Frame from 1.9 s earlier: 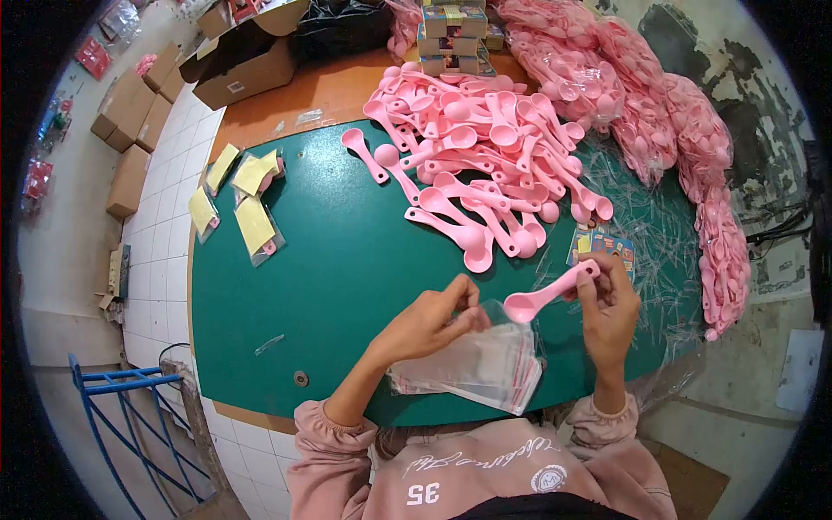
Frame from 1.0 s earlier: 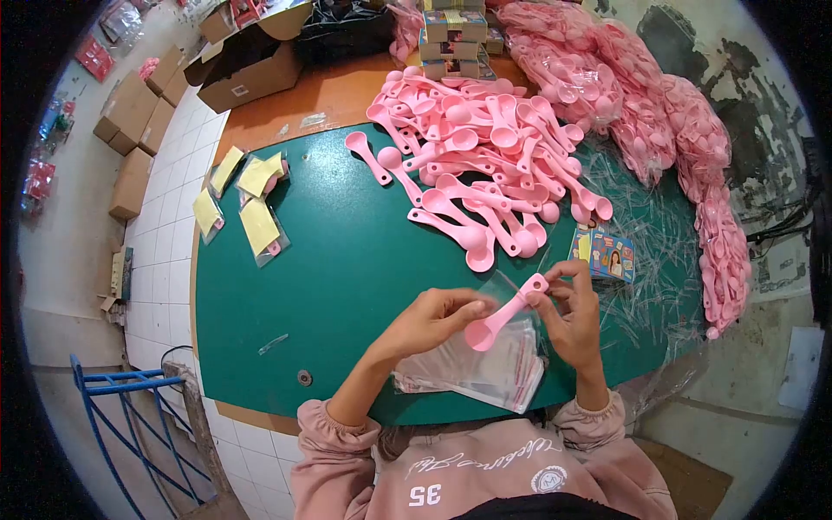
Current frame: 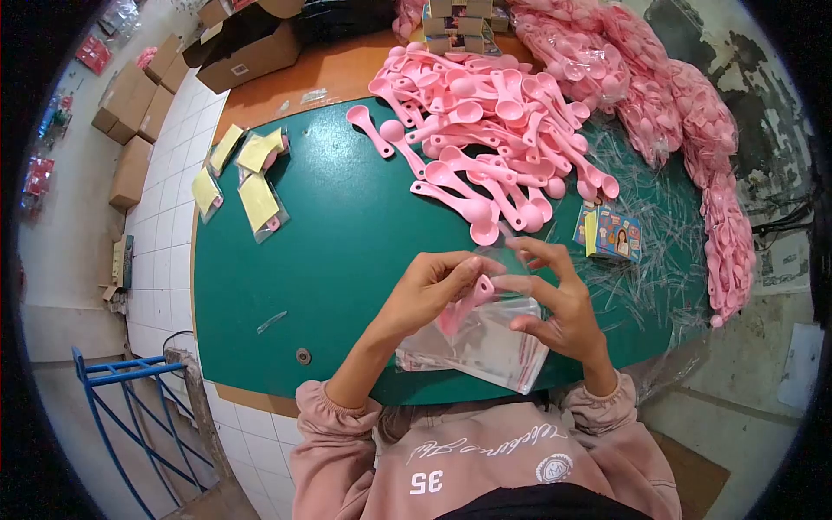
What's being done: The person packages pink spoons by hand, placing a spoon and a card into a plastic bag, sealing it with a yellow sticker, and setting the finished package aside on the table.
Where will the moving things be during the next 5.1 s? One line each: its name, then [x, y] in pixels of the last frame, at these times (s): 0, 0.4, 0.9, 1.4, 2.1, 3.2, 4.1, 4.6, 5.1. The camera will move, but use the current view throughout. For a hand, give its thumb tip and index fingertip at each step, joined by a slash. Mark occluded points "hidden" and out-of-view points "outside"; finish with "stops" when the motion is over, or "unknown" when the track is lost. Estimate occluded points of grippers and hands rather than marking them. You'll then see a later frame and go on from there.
pink plastic spoon: [464, 305] [462, 315] [462, 303] [446, 295] [464, 315] [507, 297] [485, 333] [486, 327] [488, 326]
clear plastic bag: [468, 296] [471, 299] [479, 288] [458, 279] [482, 297] [517, 289] [467, 312] stops
printed card with yellow back: [618, 235] [618, 235] [618, 235] [620, 234] [550, 270] [508, 281] [464, 290] stops
left hand: [480, 261]/[498, 275] [483, 261]/[501, 270] [482, 252]/[503, 260] [449, 234]/[474, 244] [488, 268]/[498, 281] [460, 312]/[444, 252] [456, 384]/[420, 320] [461, 367]/[416, 313] [464, 374]/[466, 330]
right hand: [504, 331]/[500, 281] [495, 340]/[486, 291] [504, 337]/[488, 284] [634, 231]/[650, 216] [595, 249]/[597, 234] [534, 301]/[533, 280] [476, 393]/[475, 375] [474, 394]/[475, 380] [677, 241]/[681, 232]

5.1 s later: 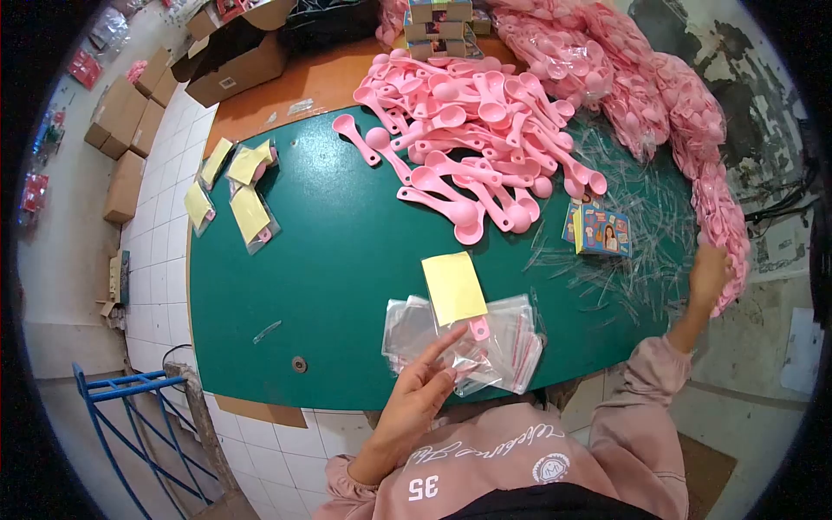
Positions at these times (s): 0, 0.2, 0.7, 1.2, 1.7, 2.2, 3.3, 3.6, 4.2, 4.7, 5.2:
pink plastic spoon: [478, 328] [482, 329] [486, 344] [486, 348] [446, 333] [306, 221] stops
clear plastic bag: [460, 312] [463, 313] [463, 326] [456, 320] [415, 302] [280, 227] stops
printed card with yellow back: [454, 287] [456, 290] [456, 310] [451, 311] [410, 289] [271, 225] stops
pink plastic spoon: hidden hidden hidden hidden hidden hidden [534, 316] [534, 315] [513, 308] [480, 329] [453, 335]
left hand: [457, 376]/[457, 332] [459, 371]/[470, 333] [457, 380]/[456, 365] [454, 369]/[445, 363] [413, 351]/[397, 316] [491, 322]/[491, 302] [473, 296]/[463, 284] [474, 306]/[462, 291] [478, 320]/[480, 281] [481, 308]/[493, 315] [459, 290]/[485, 293]
right hand: [667, 233]/[671, 224] [532, 344]/[538, 309] [499, 361]/[496, 348] [486, 333]/[497, 330] [506, 317]/[502, 297] [533, 220]/[534, 208] [564, 307]/[565, 296] [563, 307]/[563, 295] [551, 299]/[555, 279] [514, 305]/[514, 293] [630, 225]/[636, 223]

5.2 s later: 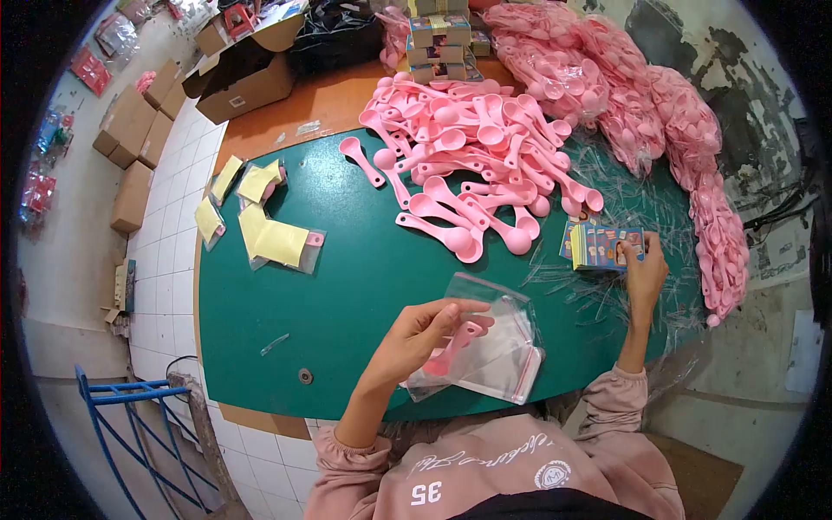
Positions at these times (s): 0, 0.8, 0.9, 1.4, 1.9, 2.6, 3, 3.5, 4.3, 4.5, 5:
pink plastic spoon: [452, 348] [465, 355] [476, 355] [469, 374] [488, 352] [487, 356] [486, 358] [487, 345] [476, 331] [476, 330] [484, 341]
clear plastic bag: [465, 328] [480, 338] [486, 338] [484, 352] [490, 344] [455, 305] [475, 322] [477, 316] [468, 306] [469, 308] [471, 322]
printed card with yellow back: [616, 247] [526, 320] [525, 329] [499, 340] [485, 339] [448, 291] [473, 305] [475, 295] [467, 285] [467, 288] [468, 301]
left hand: [458, 305]/[483, 309] [480, 321]/[490, 326] [485, 331]/[493, 329] [494, 337]/[498, 282] [469, 359]/[474, 324] [456, 329]/[428, 282] [463, 361]/[439, 304] [481, 383]/[484, 361] [455, 370]/[480, 368] [453, 373]/[476, 372] [456, 366]/[485, 377]
right hand: [626, 240]/[632, 237] [565, 304]/[560, 290] [554, 315]/[549, 299] [515, 332]/[513, 315] [523, 332]/[523, 324] [491, 336]/[485, 308] [487, 307]/[494, 258] [491, 298]/[496, 250] [474, 372]/[469, 353] [467, 381]/[466, 364] [556, 390]/[557, 378]

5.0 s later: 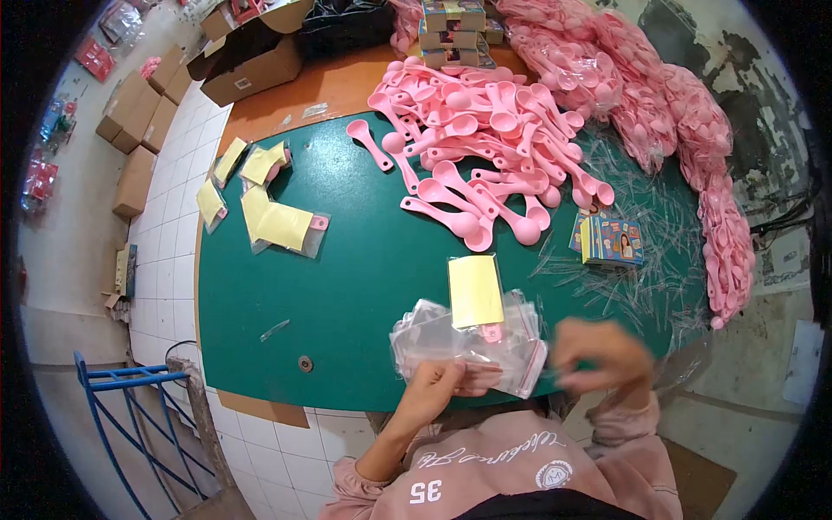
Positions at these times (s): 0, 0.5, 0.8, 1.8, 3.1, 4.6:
pink plastic spoon: [491, 333] [497, 335] [495, 336] [495, 335] [308, 222] [308, 222]
clear plastic bag: [478, 312] [481, 314] [476, 316] [467, 308] [282, 215] [282, 215]
printed card with yellow back: [476, 290] [478, 294] [473, 297] [463, 300] [275, 210] [275, 210]
pink plastic spoon: hidden hidden hidden hidden [622, 265] [469, 339]
left hand: [462, 357]/[490, 369] [469, 364]/[497, 368] [464, 369]/[486, 360] [459, 351]/[452, 350] [500, 324]/[499, 313] [485, 303]/[507, 303]
right hand: [564, 386]/[565, 373] [513, 360]/[506, 334] [507, 357]/[501, 340] [505, 327]/[509, 321] [650, 242]/[619, 230] [553, 330]/[514, 305]

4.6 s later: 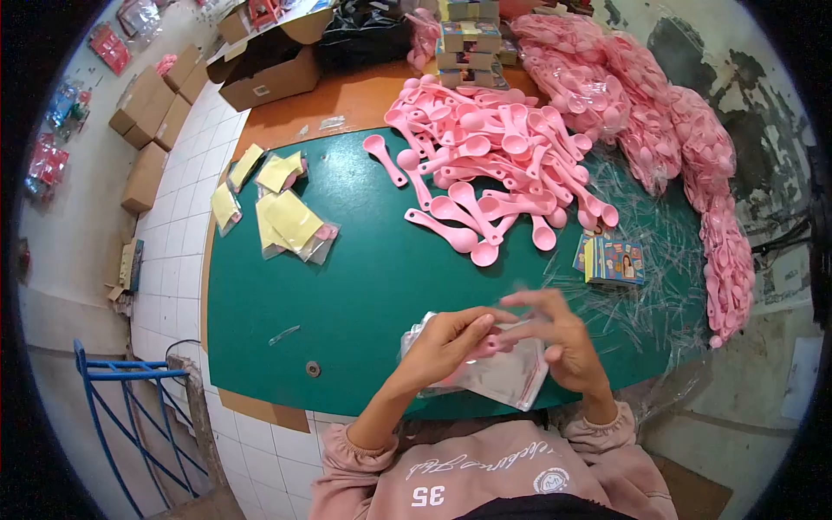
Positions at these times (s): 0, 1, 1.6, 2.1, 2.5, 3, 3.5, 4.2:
pink plastic spoon: [476, 351] [471, 361] [474, 362] [485, 377] [500, 360] hidden hidden [494, 348]
clear plastic bag: [486, 335] [499, 335] [501, 338] [510, 355] [513, 353] [505, 303] [477, 319] [477, 325]
printed card with yellow back: [624, 263] [636, 267] [570, 310] [532, 345] [506, 346] [501, 295] [476, 303] [477, 305]
left hand: [492, 317]/[513, 318] [491, 324]/[510, 324] [499, 324]/[516, 328] [509, 351]/[514, 351] [477, 372]/[486, 317] [461, 349]/[442, 304] [455, 372]/[439, 327] [454, 375]/[476, 348]
right hand: [555, 344]/[520, 320] [648, 261]/[659, 252] [581, 309]/[581, 298] [542, 343]/[547, 325] [542, 345]/[542, 332] [521, 336]/[528, 316] [470, 391]/[470, 375] [618, 337]/[618, 327]

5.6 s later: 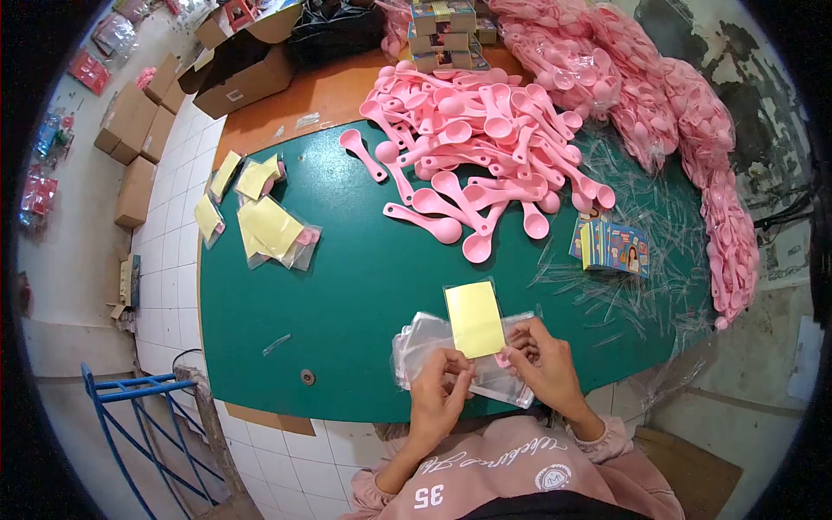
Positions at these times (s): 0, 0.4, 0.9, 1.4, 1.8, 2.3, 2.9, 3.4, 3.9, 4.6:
pink plastic spoon: [502, 359] [484, 362] [300, 309] stops
clear plastic bag: [477, 328] [455, 326] [274, 304] stops
printed card with yellow back: [474, 318] [451, 317] [268, 299] stops
pink plastic spoon: hidden hidden hidden hidden [547, 303] [539, 309] [534, 300] [522, 300] [464, 347] [461, 347]
clear plastic bag: hidden hidden hidden [518, 345] [481, 363] [487, 341] [470, 317] [472, 325] stops
printed card with yellow back: [629, 250] [629, 250] [629, 250] [629, 250] [629, 250] [629, 250] [629, 250] [629, 250] [629, 250] [576, 261]
left hand: [471, 370]/[463, 358] [448, 366]/[432, 322] [429, 336]/[418, 311] [507, 333]/[509, 320] [479, 333]/[478, 327] [475, 313]/[463, 295] [463, 291]/[456, 284] [484, 308]/[486, 284] [487, 299]/[496, 309] [493, 299]/[510, 305]
right hand: [508, 349]/[510, 334] [600, 355]/[592, 361] [635, 229]/[628, 216] [545, 210]/[543, 195] [586, 277]/[587, 266] [566, 295]/[569, 287] [568, 291]/[571, 283] [561, 285]/[567, 274] [509, 346]/[508, 316] [602, 256]/[610, 242]

